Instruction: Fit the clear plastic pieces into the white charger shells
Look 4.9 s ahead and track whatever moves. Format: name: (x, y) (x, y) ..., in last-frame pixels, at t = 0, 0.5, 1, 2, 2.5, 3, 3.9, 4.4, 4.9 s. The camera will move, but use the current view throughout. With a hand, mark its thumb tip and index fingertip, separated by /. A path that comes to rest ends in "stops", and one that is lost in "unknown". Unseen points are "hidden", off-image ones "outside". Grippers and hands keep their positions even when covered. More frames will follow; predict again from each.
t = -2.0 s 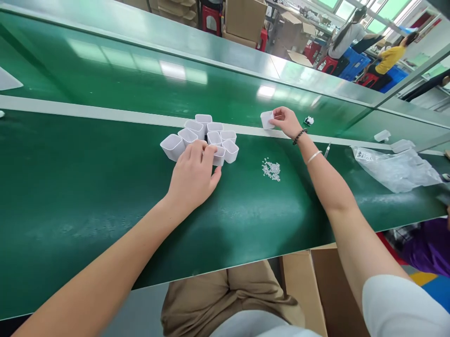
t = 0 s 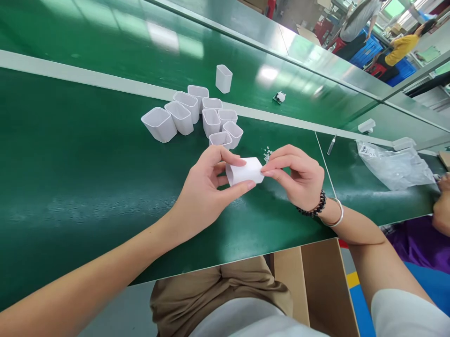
white charger shell: (245, 171) (243, 174) (248, 182) (243, 183) (242, 187) (240, 184) (237, 188) (236, 186) (241, 187)
left hand: (256, 185)/(242, 169) (252, 187)/(246, 179) (251, 192)/(252, 190) (250, 193)/(251, 184) (250, 196)/(248, 188) (252, 192)/(254, 182) (252, 195)/(262, 176) (248, 195)/(256, 175) (255, 201)/(255, 176)
right hand: (266, 170)/(263, 175) (262, 178)/(267, 176) (264, 188)/(272, 192) (265, 187)/(269, 191) (260, 192)/(266, 195) (254, 193)/(264, 197) (257, 198)/(259, 202) (254, 193)/(258, 198) (258, 209)/(268, 203)

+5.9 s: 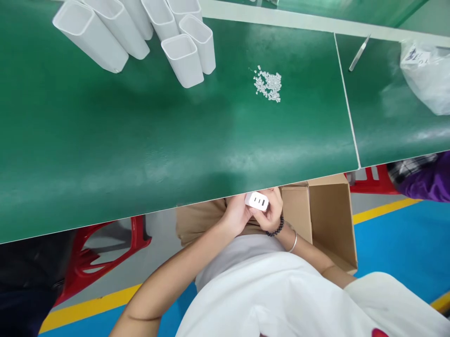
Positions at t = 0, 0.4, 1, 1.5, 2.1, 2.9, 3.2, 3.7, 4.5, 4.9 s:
white charger shell: (257, 200) (254, 195) (256, 199) hidden outside hidden hidden hidden hidden hidden
white charger shell: (183, 61) (183, 61) (183, 61) (183, 61) (185, 58) (218, 92) (218, 93) (218, 94) (217, 91) (215, 99)
right hand: (251, 208)/(253, 193) (249, 205)/(250, 194) (249, 204)/(253, 196) (278, 217)/(266, 196) outside (278, 69)/(278, 73) (287, 63)/(282, 67) (283, 72)/(284, 75) (287, 69)/(286, 75) (287, 63)/(287, 70)

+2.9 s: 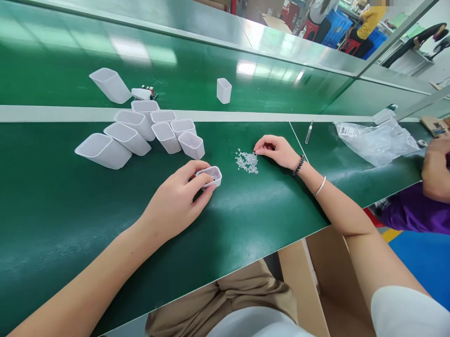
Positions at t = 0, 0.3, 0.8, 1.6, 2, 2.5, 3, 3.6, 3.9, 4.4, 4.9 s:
white charger shell: (209, 177) (208, 178) (209, 178) (208, 176) (206, 180) (199, 177) (202, 180) (208, 178) (219, 189) (220, 189) (222, 194)
left hand: (211, 187)/(213, 189) (211, 187)/(213, 188) (211, 187)/(213, 188) (211, 185)/(216, 169) (214, 189)/(206, 175) (210, 183)/(206, 159) (203, 174)/(205, 173) (212, 187)/(206, 172) (223, 197)/(218, 184) (224, 197)/(219, 183) (220, 199)/(221, 183)
right hand: (254, 152)/(255, 152) (261, 148)/(258, 149) (259, 153)/(260, 153) (261, 150)/(261, 154) (261, 147)/(261, 151) (260, 147)/(260, 151) (259, 148)/(260, 152) (251, 156)/(252, 161) (233, 185)/(229, 192) (234, 189)/(228, 197) (230, 198)/(237, 200)

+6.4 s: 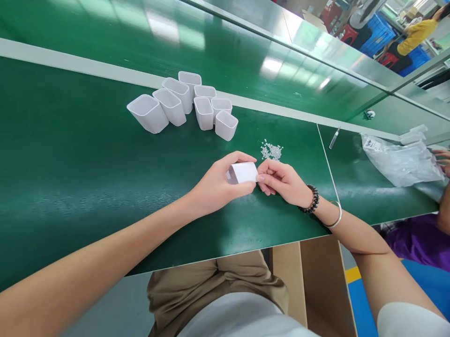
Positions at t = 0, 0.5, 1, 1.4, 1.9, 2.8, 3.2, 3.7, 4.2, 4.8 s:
white charger shell: (243, 173) (245, 176) (245, 176) (243, 176) (244, 176) (244, 179) (246, 182) (245, 183) (245, 184) (269, 265)
left hand: (258, 185)/(257, 166) (263, 186)/(260, 171) (263, 185)/(259, 173) (260, 185)/(258, 177) (260, 187)/(256, 175) (261, 191)/(261, 176) (261, 196)/(261, 179) (260, 199)/(258, 179) (258, 194)/(256, 178) (287, 284)/(288, 257)
right hand: (258, 177)/(262, 182) (262, 179)/(267, 184) (260, 180)/(264, 184) (257, 182)/(260, 185) (257, 184)/(261, 187) (259, 191)/(262, 194) (259, 193)/(264, 198) (258, 195)/(263, 199) (258, 193)/(261, 196) (288, 283)/(291, 278)

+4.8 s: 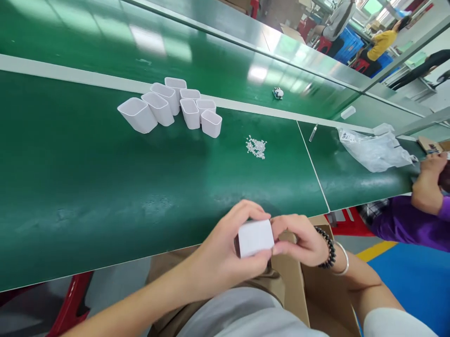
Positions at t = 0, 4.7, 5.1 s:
left hand: (270, 250)/(270, 228) (251, 233)/(254, 237) (255, 233)/(259, 242)
right hand: (271, 250)/(275, 247) (247, 247)/(259, 242) (252, 252)/(262, 244)

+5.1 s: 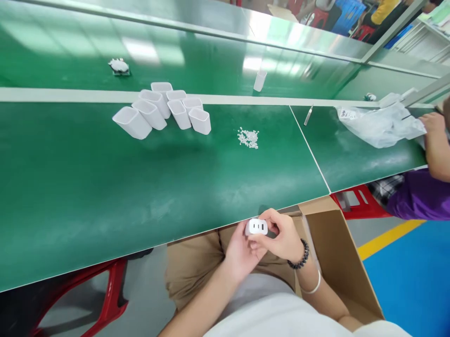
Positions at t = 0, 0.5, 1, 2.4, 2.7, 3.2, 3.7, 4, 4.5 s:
white charger shell: (257, 227) (245, 213) (274, 74) (277, 78) (277, 78) (267, 69) stops
white charger shell: (132, 123) (132, 123) (148, 113) (152, 130) (174, 143) (173, 142) (183, 147) (186, 146) (184, 151)
left hand: (255, 221)/(259, 228) (247, 203)/(246, 198) (158, 117)/(152, 101) (160, 125)/(153, 108) (183, 144)/(182, 129) (181, 143)/(179, 127) (188, 149)/(189, 132) (190, 148)/(195, 135) (194, 156)/(187, 145)
right hand: (251, 236)/(261, 229) (245, 222)/(236, 207) (272, 89)/(280, 92) (276, 94)/(284, 95) (277, 96)/(284, 95) (279, 89)/(293, 81) (256, 131)/(257, 130) stops

